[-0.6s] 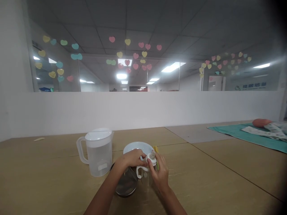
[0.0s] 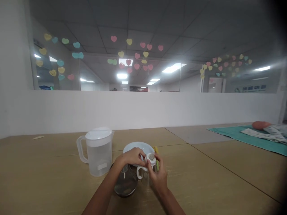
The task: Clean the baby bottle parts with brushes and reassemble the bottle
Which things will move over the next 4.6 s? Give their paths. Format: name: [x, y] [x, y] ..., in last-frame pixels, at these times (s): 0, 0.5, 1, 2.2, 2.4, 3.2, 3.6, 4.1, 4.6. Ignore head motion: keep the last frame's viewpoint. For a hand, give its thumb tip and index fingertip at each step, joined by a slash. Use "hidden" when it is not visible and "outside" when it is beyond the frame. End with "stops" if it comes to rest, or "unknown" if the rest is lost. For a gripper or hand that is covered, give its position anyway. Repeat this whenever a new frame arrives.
left hand: [147, 165]/[147, 164] [144, 173]/[149, 160] [147, 174]/[151, 159] [147, 173]/[149, 145] [148, 173]/[149, 145] [146, 174]/[150, 146] [146, 174]/[150, 148] [147, 172]/[151, 159] [149, 175]/[154, 163]
right hand: [149, 161]/[154, 154] [148, 164]/[149, 155] [154, 163]/[149, 155] [150, 161]/[149, 156] [147, 161]/[148, 156] [148, 161]/[147, 156] [150, 161]/[149, 158] [151, 166]/[150, 166] [154, 159]/[152, 159]

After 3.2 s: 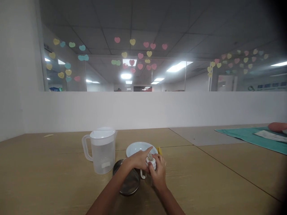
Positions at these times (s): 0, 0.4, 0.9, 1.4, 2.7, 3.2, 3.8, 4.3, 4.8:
clear plastic bottle cap: hidden hidden hidden hidden [123, 163] [151, 161] [147, 160] [148, 161] [142, 145]
left hand: [148, 174]/[153, 146] [148, 174]/[153, 148] [150, 172]/[154, 160] [152, 175]/[157, 163] [125, 165]/[124, 159] [147, 163]/[144, 160] [146, 168]/[142, 166] [150, 170]/[151, 155] [143, 150]/[145, 141]
right hand: [150, 161]/[149, 156] [152, 161]/[151, 159] [153, 166]/[152, 166] [157, 159]/[154, 160] [153, 159]/[150, 165] [153, 162]/[148, 164] stops

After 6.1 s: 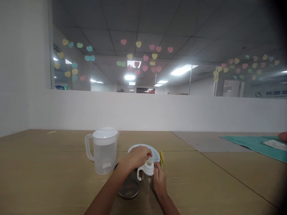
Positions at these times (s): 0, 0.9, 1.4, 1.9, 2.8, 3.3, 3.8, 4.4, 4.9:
white screw collar ring: [149, 165] [147, 166] [147, 150] [143, 145] [140, 142] [138, 145] [140, 148] [142, 149] [158, 164]
clear silicone nipple: [149, 161] [145, 162] [145, 147] hidden hidden hidden hidden hidden hidden
bottle straw insert with white weight: hidden hidden [148, 169] [152, 166] [158, 159] [165, 153] [156, 157] hidden hidden
left hand: [147, 157]/[151, 157] [150, 152]/[148, 151] [144, 148]/[149, 147] [140, 142]/[147, 142] [136, 140]/[142, 139] [135, 143]/[142, 141] [137, 144]/[143, 143] [141, 145]/[145, 144] [155, 156]/[162, 155]
right hand: [155, 165]/[151, 168] [155, 166]/[151, 168] [156, 165]/[153, 165] [146, 175]/[145, 172] [155, 165]/[156, 160] [164, 156]/[165, 156] [159, 156]/[157, 154] [154, 158]/[149, 157] [155, 164]/[157, 155]

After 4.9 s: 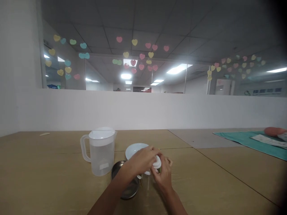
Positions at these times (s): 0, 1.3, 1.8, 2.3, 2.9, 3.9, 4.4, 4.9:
clear baby bottle with white handles: [148, 180] [148, 180] [148, 180] [148, 180] [146, 175] [147, 176] [147, 173] [147, 171]
white screw collar ring: [157, 162] hidden [153, 159] [145, 159] stops
translucent plastic pitcher with lid: [102, 152] [102, 152] [102, 152] [102, 152] [106, 150] [117, 146] [118, 147] [112, 149]
left hand: [153, 155]/[161, 153] [140, 155]/[142, 153] [134, 154]/[139, 155] [100, 125]/[100, 127] [91, 131]/[88, 130] [122, 129]/[124, 128] [130, 128]/[130, 127] [104, 126]/[104, 126]

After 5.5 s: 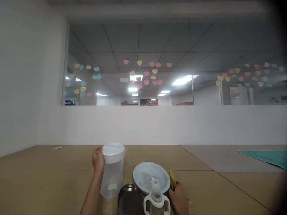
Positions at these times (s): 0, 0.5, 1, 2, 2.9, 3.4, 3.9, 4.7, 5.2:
clear plastic bottle cap: [144, 179] [144, 179] [144, 179] [144, 179] [144, 179] [144, 179] [144, 179] [144, 175] [148, 167]
bottle straw insert with white weight: hidden hidden hidden [150, 161] [143, 157] [135, 185] outside stops
yellow sponge brush with green handle: [173, 180] [178, 175] [183, 170] [160, 164] [160, 170] [161, 163] [165, 161] [160, 165] [154, 171]
left hand: [102, 147]/[102, 147] [112, 140]/[110, 133] [146, 176]/[146, 179] [151, 159]/[150, 159] [142, 157]/[143, 157] unknown

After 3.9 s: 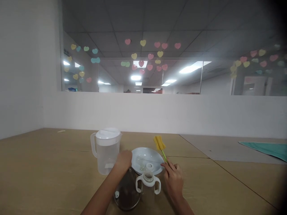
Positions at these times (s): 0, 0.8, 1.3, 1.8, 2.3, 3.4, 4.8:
white screw collar ring: [150, 167] [150, 167] [150, 167] [150, 167] [150, 167] [150, 167] [143, 167]
clear silicone nipple: [143, 167] [143, 167] [143, 167] [143, 167] [141, 166] [132, 177] [130, 186]
clear plastic bottle cap: [139, 162] [139, 158] [142, 151] [126, 170] [128, 179] stops
yellow sponge brush with green handle: [161, 147] [155, 150] [149, 155] [152, 153] [152, 154] [151, 158] [151, 161]
left hand: [137, 160]/[135, 159] [141, 160]/[142, 153] [146, 159]/[147, 147] [128, 172]/[131, 161] [136, 164]/[140, 164] [127, 177]/[132, 173] [144, 163]/[142, 166]

